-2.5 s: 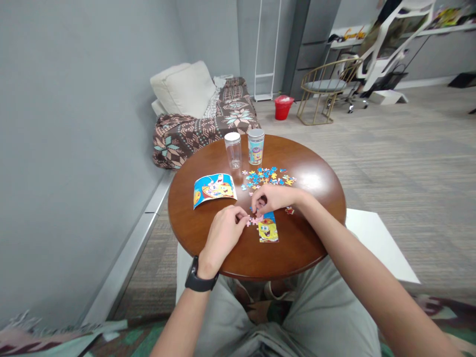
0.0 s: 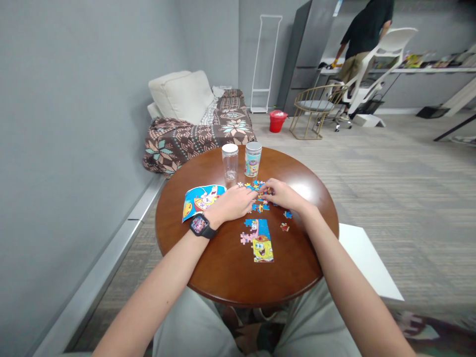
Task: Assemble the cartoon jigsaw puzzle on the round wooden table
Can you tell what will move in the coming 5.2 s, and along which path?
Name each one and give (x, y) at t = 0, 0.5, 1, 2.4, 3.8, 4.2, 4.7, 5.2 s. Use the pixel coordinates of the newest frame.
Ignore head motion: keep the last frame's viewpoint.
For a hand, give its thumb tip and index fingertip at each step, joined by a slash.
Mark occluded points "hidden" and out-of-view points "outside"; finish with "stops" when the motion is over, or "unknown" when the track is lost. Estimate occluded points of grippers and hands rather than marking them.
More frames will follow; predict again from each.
left hand: (253, 202)/(251, 202) (247, 202)/(241, 201) (249, 212)/(242, 204) (246, 209)/(248, 207) (241, 208)/(245, 206) stops

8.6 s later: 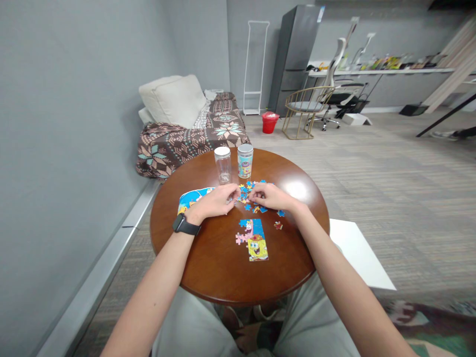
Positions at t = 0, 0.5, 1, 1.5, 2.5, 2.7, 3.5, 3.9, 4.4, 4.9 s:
yellow jigsaw piece: hidden hidden hidden hidden hidden hidden (232, 192) (238, 237) (240, 239) (245, 248)
left hand: (234, 200)/(237, 201) (239, 202)/(240, 206) (240, 202)/(244, 206) (241, 203)/(244, 205) (248, 201)/(250, 203) (249, 202)/(251, 203) (226, 201)/(229, 204) (232, 254)/(244, 242) stops
right hand: (254, 199)/(251, 202) (248, 206)/(248, 206) (248, 206)/(246, 207) (247, 207)/(246, 208) (253, 204)/(251, 206) (254, 204)/(249, 204) (247, 205)/(246, 205) (245, 200)/(246, 202) (246, 237)/(245, 240) (245, 241)/(244, 243)

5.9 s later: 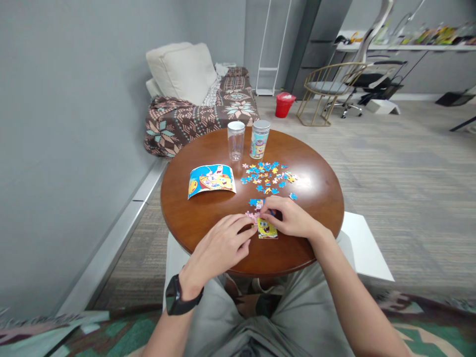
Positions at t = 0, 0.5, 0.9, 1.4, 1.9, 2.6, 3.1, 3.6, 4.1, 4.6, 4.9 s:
left hand: (247, 239)/(260, 231) (250, 239)/(262, 232) (250, 240)/(261, 231) (247, 239)/(259, 228) (246, 240)/(258, 226) (246, 240)/(257, 226) (245, 239)/(257, 221) stops
right hand: (263, 216)/(262, 221) (264, 216)/(262, 220) (265, 216)/(262, 220) (264, 217)/(262, 221) (265, 216)/(262, 220) (265, 217)/(263, 221) (265, 216)/(263, 221) (267, 207)/(266, 212) (283, 216)/(276, 215) (280, 222)/(270, 220) (280, 222)/(270, 220)

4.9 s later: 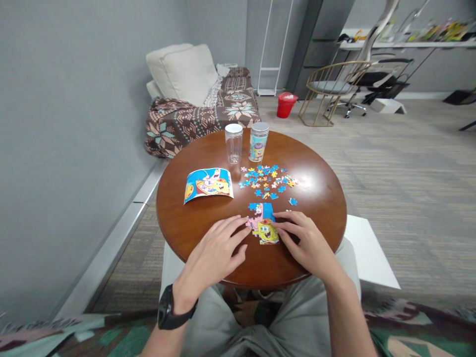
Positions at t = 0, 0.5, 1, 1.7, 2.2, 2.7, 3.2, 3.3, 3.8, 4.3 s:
left hand: (242, 246)/(253, 228) (242, 245)/(253, 226) (240, 243)/(253, 225) (247, 182)/(249, 182) (243, 175)/(241, 180) (244, 175)/(243, 177) (243, 176)/(243, 178) (242, 176)/(241, 179) (245, 186)/(242, 185) (254, 189)/(249, 188)
right hand: (278, 230)/(268, 227) (278, 230)/(267, 226) (278, 229)/(268, 226) (278, 228)/(267, 225) (285, 216)/(278, 214) (273, 186)/(270, 190) (276, 187)/(269, 187) (274, 188)/(270, 189) (288, 168)/(280, 168) (279, 174)/(273, 175)

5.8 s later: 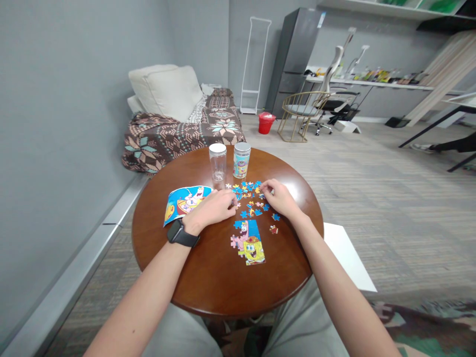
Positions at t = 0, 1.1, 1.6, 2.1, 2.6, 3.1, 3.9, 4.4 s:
pink and yellow jigsaw piece: hidden (237, 209) (240, 212) (239, 244) (238, 252) stops
left hand: (232, 206)/(233, 208) (235, 208)/(238, 209) (237, 212)/(235, 214) (240, 243)/(242, 248) (237, 254)/(240, 258) (230, 249)/(232, 253) (233, 253)/(234, 252) (231, 257)/(234, 256)

